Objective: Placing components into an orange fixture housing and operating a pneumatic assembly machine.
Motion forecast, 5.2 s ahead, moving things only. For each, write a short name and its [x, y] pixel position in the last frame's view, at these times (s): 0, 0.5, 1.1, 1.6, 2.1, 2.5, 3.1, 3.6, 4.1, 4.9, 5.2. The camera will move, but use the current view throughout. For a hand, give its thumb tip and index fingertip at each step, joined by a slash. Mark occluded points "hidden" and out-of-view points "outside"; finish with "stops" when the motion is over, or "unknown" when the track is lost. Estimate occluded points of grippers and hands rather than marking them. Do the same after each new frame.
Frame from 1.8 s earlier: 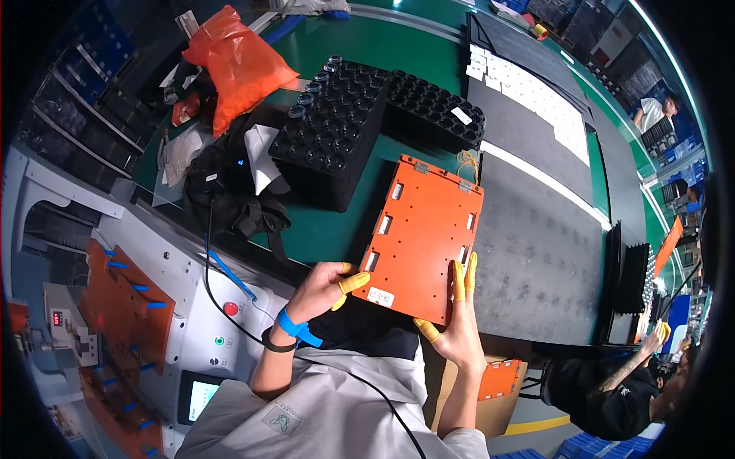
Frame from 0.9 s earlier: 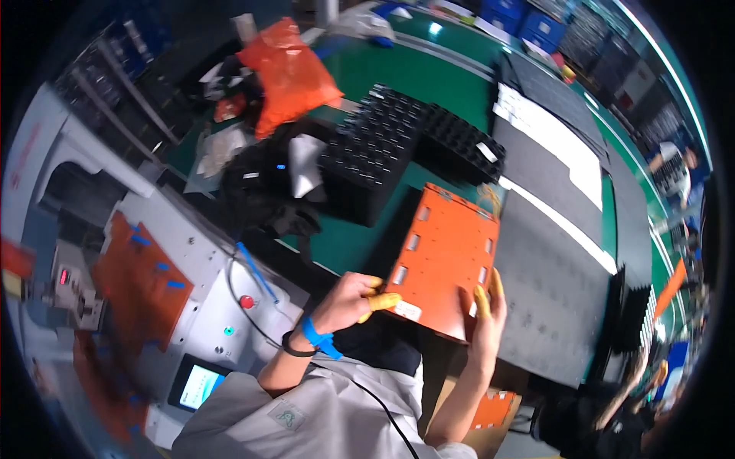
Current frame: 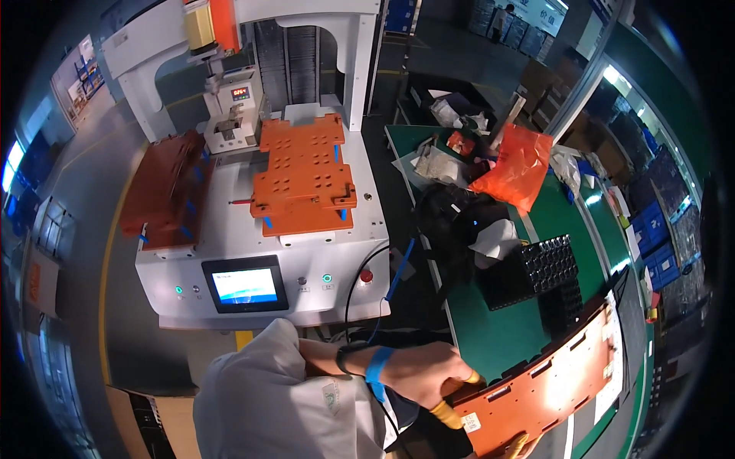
orange hinged fixture with white label: [540, 390] [357, 168] [309, 159] [306, 162] [307, 143] stops
left hand: [456, 426]/[458, 393] [317, 248]/[304, 217] [290, 209]/[279, 193] [283, 208]/[263, 192] [278, 202]/[253, 187] [238, 224]/[230, 217] [191, 238]/[179, 221] [144, 222]/[152, 219] [139, 217]/[153, 214] [141, 190]/[154, 211] [136, 191]/[150, 213]
right hand: [522, 431]/[545, 417] [404, 191]/[407, 171] [342, 152]/[336, 150] [350, 155]/[354, 144] [325, 283]/[325, 258] [321, 314]/[326, 291] [333, 304]/[333, 279] [380, 292]/[384, 286] [355, 281]/[358, 270] [351, 311]/[339, 284] [352, 314]/[340, 288]

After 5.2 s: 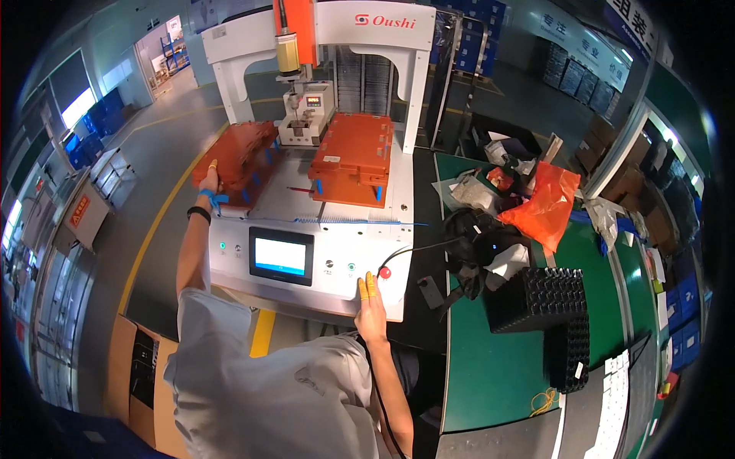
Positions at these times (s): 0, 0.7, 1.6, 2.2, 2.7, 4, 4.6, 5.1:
orange hinged fixture: [234, 155] [230, 146] [455, 384] [486, 385] [501, 389] [515, 388] stops
left hand: [210, 159]/[216, 181] [198, 139]/[205, 138] [392, 323]/[416, 328] [436, 364]/[442, 367] [439, 359]/[449, 351] [435, 375]/[449, 350] [442, 371]/[457, 343] [451, 368]/[468, 348]
right hand: [366, 307]/[361, 279] [360, 312]/[359, 282] [361, 341]/[371, 331] [397, 407]/[399, 396] [424, 429]/[411, 419] [464, 438]/[487, 445] [467, 409]/[496, 406] [456, 384]/[484, 369]

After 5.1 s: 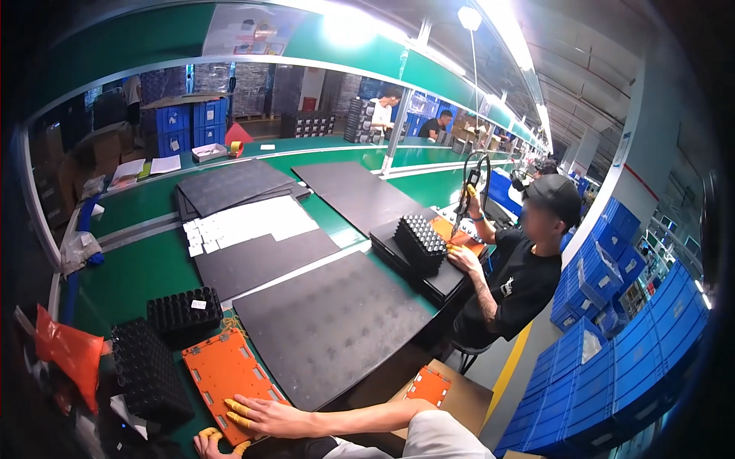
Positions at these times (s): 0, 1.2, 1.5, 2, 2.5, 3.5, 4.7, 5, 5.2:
orange hinged fixture: [234, 382] [217, 353] stops
square metal plate with black lens: hidden [247, 358] [247, 358] [245, 358] [289, 319] [363, 269] [353, 260] stops
left hand: [246, 440]/[221, 434] [252, 445]/[227, 441] [253, 447]/[229, 441] [252, 446]/[226, 441] [252, 446]/[226, 443] [252, 455]/[213, 446] [208, 402]/[196, 401] [206, 399]/[195, 397] [203, 393]/[197, 397]
right hand: [256, 426]/[230, 410] [220, 287]/[220, 289] [220, 282]/[220, 284] [247, 349]/[261, 347] [285, 318]/[292, 317] [365, 270]/[369, 262] [270, 380]/[279, 378] stops

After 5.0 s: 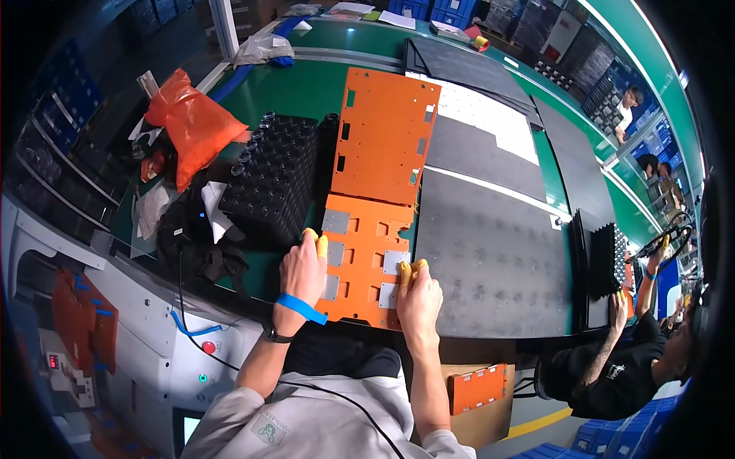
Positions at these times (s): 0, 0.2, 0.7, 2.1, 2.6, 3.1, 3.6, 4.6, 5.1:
square metal plate with black lens: [395, 263] [395, 263] [395, 263] [536, 242] [538, 247] [539, 252] [539, 252] [534, 247] [535, 233]
square metal plate with black lens: [388, 296] [387, 296] [388, 296] [532, 264] [534, 269] stops
square metal plate with black lens: [333, 254] [334, 253] [334, 251] [461, 291] [466, 277] [470, 265] [473, 255] stops
square metal plate with black lens: [328, 287] [328, 287] [327, 287] [434, 313] [448, 291] [458, 275] stops
square metal plate with black lens: [335, 220] [335, 220] [335, 220] [335, 220] [335, 220] [335, 220] [332, 219] [406, 232] [446, 240]
left hand: [320, 243]/[308, 234] [323, 236]/[311, 236] [323, 235]/[312, 239] [470, 269]/[453, 264] [480, 247]/[481, 246] [387, 242]/[373, 231] [318, 219]/[308, 212] [447, 254]/[446, 248] [445, 263]/[441, 248]
right hand: [405, 269]/[411, 275] [405, 268]/[410, 275] [405, 266]/[413, 276] [538, 241]/[541, 247] [519, 237]/[527, 243] [457, 249]/[467, 258] [383, 280]/[395, 283] [534, 244]/[545, 250] [538, 240]/[546, 231]

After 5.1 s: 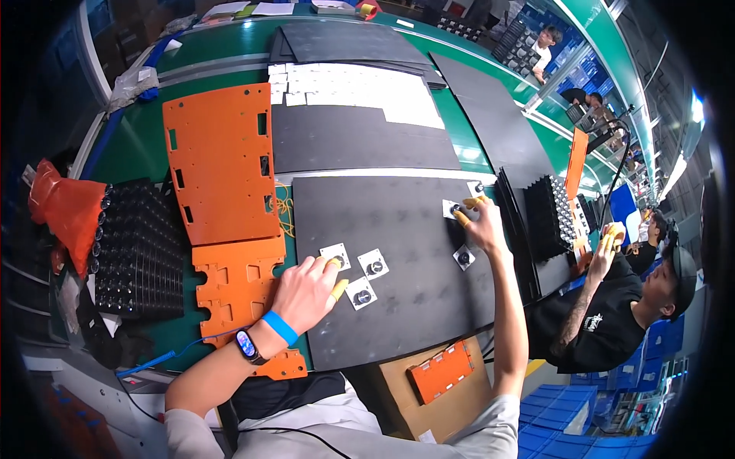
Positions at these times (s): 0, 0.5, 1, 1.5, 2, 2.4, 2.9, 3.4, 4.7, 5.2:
square metal plate with black lens: [452, 210] [470, 191] [474, 189] [476, 186] [468, 181] stops
square metal plate with black lens: [373, 265] [373, 265] [373, 265] [373, 265] [373, 261] [451, 201] [464, 185] [454, 177] stops
square metal plate with black lens: [335, 257] [336, 257] [336, 257] [336, 257] [336, 257] [336, 257] [336, 257] [336, 257] [336, 257] [382, 212]
left hand: [342, 283]/[333, 268] [341, 287]/[332, 269] [341, 287]/[331, 267] [342, 287]/[332, 267] [339, 286]/[330, 269] [340, 287]/[332, 269] [340, 283]/[323, 277] [329, 274]/[317, 266] [335, 277]/[315, 275] [331, 272]/[311, 272]
right hand: [459, 215]/[467, 202] [471, 193]/[478, 187] [467, 191]/[486, 174] [468, 187]/[489, 178] [377, 271]/[396, 260] [451, 205]/[459, 196] [462, 187]/[469, 178] [386, 256]/[399, 242] [420, 196]/[426, 185] [398, 225]/[402, 206]

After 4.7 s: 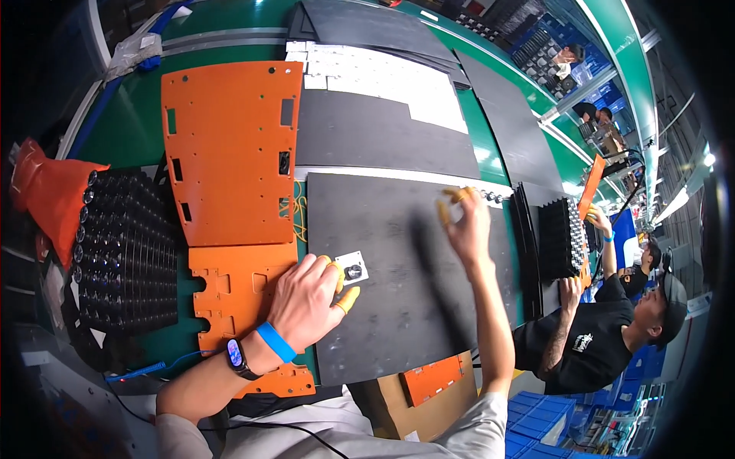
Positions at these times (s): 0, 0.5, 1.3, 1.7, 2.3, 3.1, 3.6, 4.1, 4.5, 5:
square metal plate with black lens: [478, 273] [478, 273] [478, 273] [470, 267] [434, 224] [451, 189] stops
square metal plate with black lens: [351, 269] [404, 221] [464, 192] stops
right hand: [442, 206]/[450, 195] [418, 235]/[425, 217] [469, 203]/[477, 189] [465, 273]/[478, 271] [442, 230]/[447, 214] [455, 193]/[462, 186] [447, 186]/[453, 174] [446, 192]/[454, 183] [479, 171]/[481, 178] [479, 179]/[483, 190]

